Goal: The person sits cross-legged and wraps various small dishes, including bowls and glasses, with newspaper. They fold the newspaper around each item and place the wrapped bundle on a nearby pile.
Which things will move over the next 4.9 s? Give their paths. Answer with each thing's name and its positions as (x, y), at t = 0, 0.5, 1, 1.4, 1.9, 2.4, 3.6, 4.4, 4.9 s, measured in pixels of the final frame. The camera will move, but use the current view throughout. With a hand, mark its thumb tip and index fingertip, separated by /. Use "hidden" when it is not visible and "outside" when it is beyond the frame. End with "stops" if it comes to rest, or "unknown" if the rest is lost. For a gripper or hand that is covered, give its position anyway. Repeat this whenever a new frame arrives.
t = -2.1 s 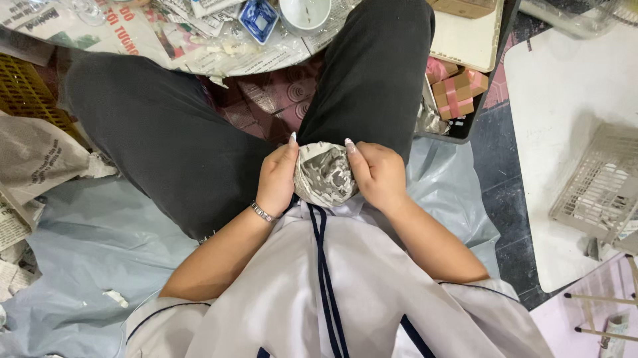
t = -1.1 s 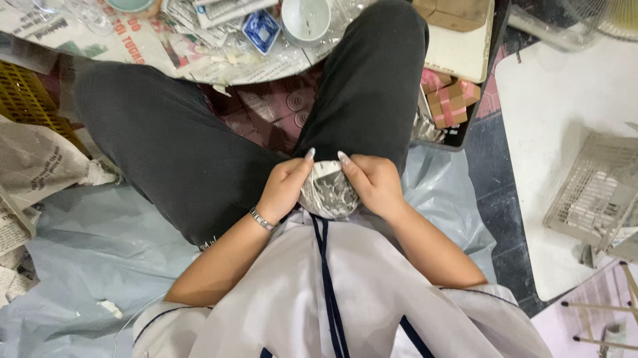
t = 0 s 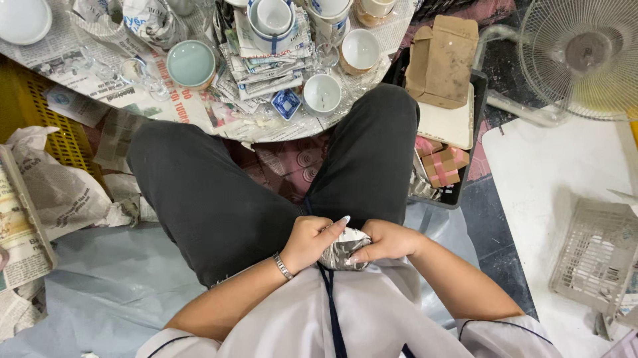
newspaper-wrapped bowl: (345, 250) (357, 178) outside outside outside outside outside stops
newspaper sheet with blue lettering: hidden hidden hidden hidden hidden hidden (261, 43) (263, 47) (223, 46)
stack of small blue-and-white bowls: (271, 20) (271, 20) (271, 20) (271, 20) (271, 20) (271, 20) (290, 35) (290, 40) (288, 42)
left hand: (344, 223)/(333, 238) (278, 155)/(298, 152) (246, 129)/(269, 131) (262, 124)/(281, 127) (275, 124)/(291, 127) (290, 133)/(297, 126) (246, 77)/(254, 49) (268, 80)/(250, 51) (225, 49)/(208, 38)
right hand: (355, 261)/(360, 259) (381, 186)/(373, 180) outside outside outside outside (283, 67)/(303, 12) (282, 74)/(297, 27) (283, 75)/(288, 28)

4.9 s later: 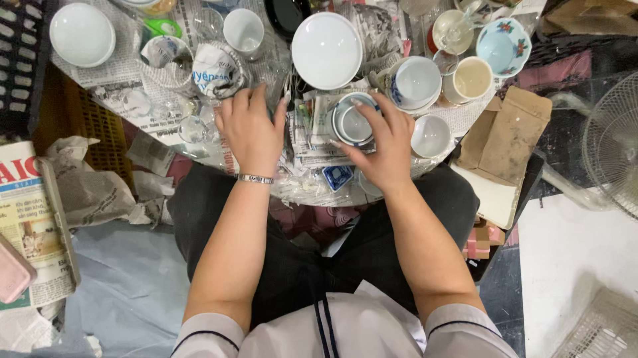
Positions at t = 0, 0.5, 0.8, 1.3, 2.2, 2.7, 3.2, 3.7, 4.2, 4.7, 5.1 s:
newspaper sheet with blue lettering: (280, 99) (279, 104) (260, 105) (239, 158) (324, 252) (363, 291) (364, 289) (364, 306) (395, 303) (397, 280) (404, 272)
stack of small blue-and-white bowls: (356, 120) (354, 125) (356, 125) (350, 132) stops
left hand: (282, 103)/(265, 88) (258, 105)/(255, 106) (219, 118)/(224, 122) (177, 175)/(190, 161) (289, 241)/(291, 243) (359, 354)/(335, 311) (313, 289)/(316, 287) (331, 308)/(328, 307) (347, 258)/(328, 266) (387, 332)/(414, 323) (411, 335)/(439, 290)
right hand: (340, 146)/(360, 106) (338, 153)/(366, 101) (336, 158)/(370, 102) (331, 173)/(376, 122) (356, 270)/(357, 264) (378, 292)/(374, 288) (394, 300)/(387, 279) (389, 305)/(407, 286) (461, 297)/(460, 270) (462, 297)/(451, 278) (481, 312)/(468, 287)

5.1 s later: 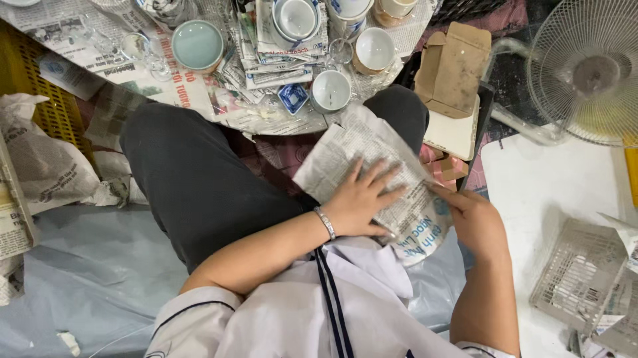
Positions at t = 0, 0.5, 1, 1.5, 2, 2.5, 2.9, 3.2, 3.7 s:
newspaper sheet with blue lettering: (374, 181) (394, 174) (381, 178) (374, 174) (364, 173) (369, 185) (363, 183) (358, 179) (370, 170)
left hand: (387, 237)/(406, 186) (391, 220)/(404, 185) (348, 230)/(370, 210) (369, 209)/(379, 179) (391, 217)/(399, 173) (380, 210)/(399, 185) (383, 201)/(403, 193) (391, 201)/(397, 192) (380, 189)/(405, 166)
right hand: (449, 206)/(434, 184) (371, 200)/(377, 176) (376, 208)/(399, 166) (374, 199)/(398, 167) (445, 156)/(451, 147) outside outside outside outside

